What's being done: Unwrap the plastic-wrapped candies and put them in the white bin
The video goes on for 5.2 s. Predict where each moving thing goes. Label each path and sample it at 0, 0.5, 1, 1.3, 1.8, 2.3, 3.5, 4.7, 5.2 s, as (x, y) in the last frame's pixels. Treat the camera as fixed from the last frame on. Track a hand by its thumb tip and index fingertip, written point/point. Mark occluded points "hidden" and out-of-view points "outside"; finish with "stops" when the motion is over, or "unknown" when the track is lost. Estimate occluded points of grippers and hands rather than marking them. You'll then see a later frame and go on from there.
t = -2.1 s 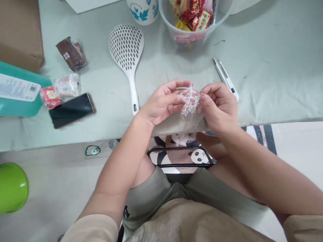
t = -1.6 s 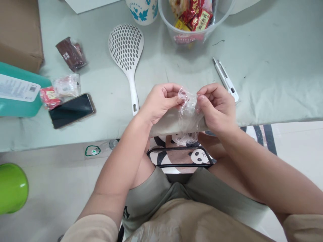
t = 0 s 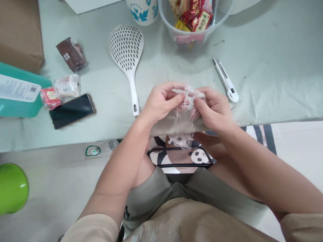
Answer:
small crumpled clear plastic film: (186, 109) (185, 113) (181, 111) (181, 116) (186, 105) (185, 109) (188, 102) (190, 100) (194, 96)
left hand: (192, 94)/(187, 91) (183, 92)/(187, 99) (186, 101)/(183, 91) (185, 98)/(181, 95) (187, 101)/(182, 93) (186, 97)/(183, 96) (189, 101)/(186, 94) (193, 100)/(189, 99) (197, 100)/(189, 92)
right hand: (190, 97)/(188, 99) (197, 95)/(192, 101) (185, 102)/(189, 100) (189, 101)/(190, 102) (187, 101)/(193, 97) (197, 100)/(193, 101) (196, 101)/(194, 99) (200, 91)/(202, 93) (193, 101)/(194, 97)

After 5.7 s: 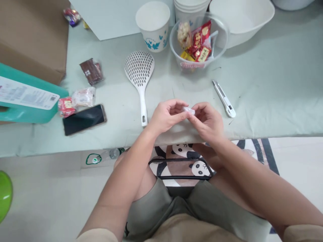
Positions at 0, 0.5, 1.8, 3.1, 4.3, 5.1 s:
small crumpled clear plastic film: (189, 110) (165, 99) (137, 72) hidden hidden hidden
left hand: (195, 117)/(188, 108) (169, 101)/(165, 98) (136, 67)/(138, 69) unknown
right hand: (185, 114)/(190, 113) (163, 100)/(167, 101) (154, 103)/(155, 105) (157, 104)/(156, 106) (147, 108)/(154, 113) (104, 91)/(93, 84)

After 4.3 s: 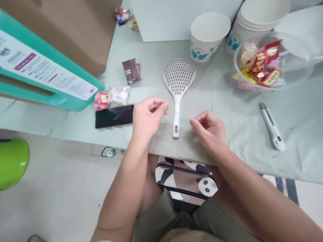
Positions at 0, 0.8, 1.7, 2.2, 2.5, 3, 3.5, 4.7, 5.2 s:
red and brown candy packets: (131, 71) (129, 71) (228, 112) (246, 114) (243, 114) (244, 116) (250, 115) (224, 98) (214, 92)
clear plastic wrap sheet: hidden hidden (227, 112) (245, 112) (242, 112) (244, 112) (250, 112) (225, 94) (215, 90)
white utility knife: (273, 126) (273, 126) (273, 126) (273, 126) (267, 119) (274, 118) (256, 122) (244, 129) (244, 131)
left hand: (167, 102)/(166, 105) (108, 88)/(123, 89) (222, 117)/(221, 111) (272, 104)/(243, 105) (256, 103)/(240, 102) (256, 113)/(245, 106) (260, 113)/(248, 110) (226, 86)/(226, 82) (205, 82)/(216, 73)
right hand: (189, 120)/(194, 125) (138, 89)/(129, 81) (218, 128)/(232, 112) (265, 130)/(271, 122) (263, 124)/(265, 115) (261, 126)/(257, 119) (252, 127)/(241, 131) (237, 135)/(228, 136) (239, 137)/(229, 138)

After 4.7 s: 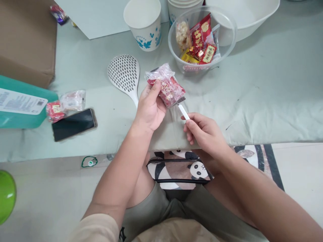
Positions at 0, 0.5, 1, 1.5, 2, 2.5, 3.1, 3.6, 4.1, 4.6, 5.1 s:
red and brown candy packets: (167, 86) (159, 82) (171, 102) (181, 108) (162, 104) (183, 124) (185, 116) (198, 108) (194, 113) (204, 105) (202, 104)
clear plastic wrap sheet: (166, 83) (157, 80) (172, 100) (182, 109) (170, 121) (176, 143) (193, 108) (202, 96) (194, 98) (185, 100) (187, 96)
white utility knife: (185, 114) (184, 115) (222, 101) (228, 106) stops
left hand: (159, 74)/(164, 71) (142, 74)/(153, 63) (176, 90)/(170, 85) (185, 89)/(180, 93) (156, 74)/(160, 85) (193, 130)/(195, 111) (190, 117)/(191, 109) (195, 110)/(183, 104) (182, 104)/(180, 110) (166, 83)/(162, 94) (185, 111)/(186, 111)
right hand: (184, 120)/(181, 123) (185, 122)/(182, 124) (220, 105)/(221, 98) (188, 119)/(186, 120) (183, 128)/(179, 131) (192, 119)/(191, 117) (212, 101)/(209, 105) (196, 110)/(205, 108) (186, 116)/(199, 106) (206, 106)/(211, 98) (193, 110)/(207, 93)

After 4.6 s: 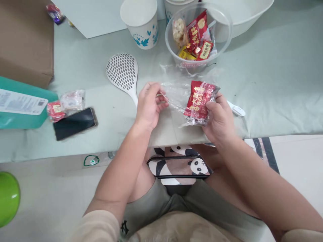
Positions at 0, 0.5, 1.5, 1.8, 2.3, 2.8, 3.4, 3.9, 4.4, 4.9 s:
red and brown candy packets: (201, 101) (199, 100) (189, 106) (180, 110) stops
clear plastic wrap sheet: (183, 96) (185, 92) (189, 103) (189, 105) (192, 102) (193, 110) (194, 108) (187, 105) (183, 112) (177, 122)
left hand: (164, 80)/(160, 91) (183, 107)/(184, 107) (176, 111)/(179, 101) (169, 103)/(171, 99) (173, 98)/(165, 88) (161, 102)/(163, 91) (169, 106)/(176, 93) (159, 126)/(161, 130) (159, 119)/(161, 125) (170, 129)/(171, 105)
right hand: (203, 102)/(208, 94) (190, 106)/(204, 89) (192, 116)/(190, 105) (209, 113)/(200, 108) (218, 108)/(214, 98) (217, 116)/(206, 110) (205, 113)/(201, 97) (196, 124)/(193, 127) (203, 110)/(200, 112) (174, 115)/(182, 93)

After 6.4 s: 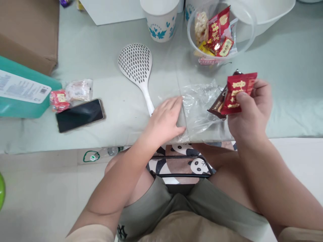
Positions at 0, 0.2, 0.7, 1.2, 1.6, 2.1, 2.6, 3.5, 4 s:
red and brown candy packets: (235, 94) (256, 91) (250, 2) (225, 29) stops
clear plastic wrap sheet: (197, 111) (201, 115) (201, 113) (197, 115) (194, 113) (194, 105) (198, 116) (195, 112) (187, 111)
left hand: (181, 126)/(184, 100) (181, 127)/(184, 102) (181, 128)/(185, 104) (188, 115)/(183, 101) (186, 99)/(182, 85) (172, 85)/(163, 94) (163, 100)/(162, 116) (166, 98)/(164, 96) (158, 85)/(154, 88)
right hand: (233, 98)/(241, 88) (253, 95)/(264, 85) (248, 13)/outside (216, 101)/(218, 91) (208, 117)/(200, 107) (215, 108)/(229, 87) (238, 89)/(225, 94) (240, 87)/(224, 92) (229, 88)/(216, 96)

